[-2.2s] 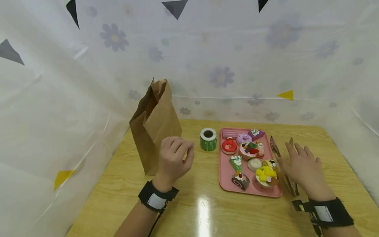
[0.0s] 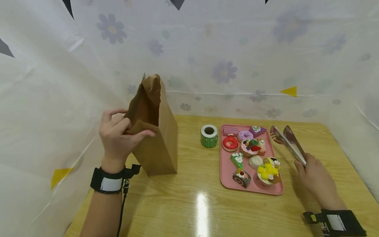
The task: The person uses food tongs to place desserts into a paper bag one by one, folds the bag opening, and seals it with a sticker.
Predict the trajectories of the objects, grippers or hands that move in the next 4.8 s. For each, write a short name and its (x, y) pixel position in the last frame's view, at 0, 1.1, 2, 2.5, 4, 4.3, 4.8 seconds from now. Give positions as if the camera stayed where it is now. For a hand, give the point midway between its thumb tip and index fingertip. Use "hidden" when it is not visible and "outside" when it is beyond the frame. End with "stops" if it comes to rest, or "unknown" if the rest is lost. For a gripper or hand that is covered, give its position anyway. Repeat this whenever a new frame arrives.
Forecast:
brown paper bag: (154, 130) (164, 139) stops
metal food tongs: (290, 144) (273, 149) (273, 151) (278, 141) (272, 108) (259, 98) (224, 96)
red layered cake slice: (262, 147) (262, 147) (263, 150) (264, 139) (251, 104) (238, 95) (205, 96)
left hand: (139, 136) (151, 144) stops
right hand: (303, 159) (285, 159) (287, 160) (292, 154) (283, 126) (272, 117) (240, 114)

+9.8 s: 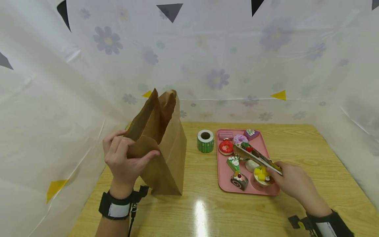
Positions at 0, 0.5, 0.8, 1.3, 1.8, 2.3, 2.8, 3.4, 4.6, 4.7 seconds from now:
metal food tongs: (258, 158) (259, 159) (262, 158) (265, 156) (266, 154) (271, 147) (271, 133) (263, 117) (214, 105) hidden
pink fruit tart: (244, 149) (245, 149) (248, 150) (246, 149) (246, 147) (248, 137) (247, 123) (236, 105) (181, 93) hidden
right hand: (271, 170) (272, 167) (276, 167) (279, 166) (280, 164) (284, 158) (286, 146) (279, 132) (231, 121) unknown

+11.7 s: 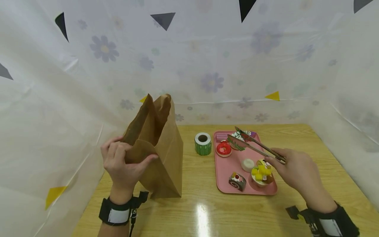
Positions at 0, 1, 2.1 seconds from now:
metal food tongs: (256, 146) (248, 132) (222, 113)
green cake slice: (237, 141) (227, 124) (196, 104)
right hand: (269, 155) (263, 142) (237, 124)

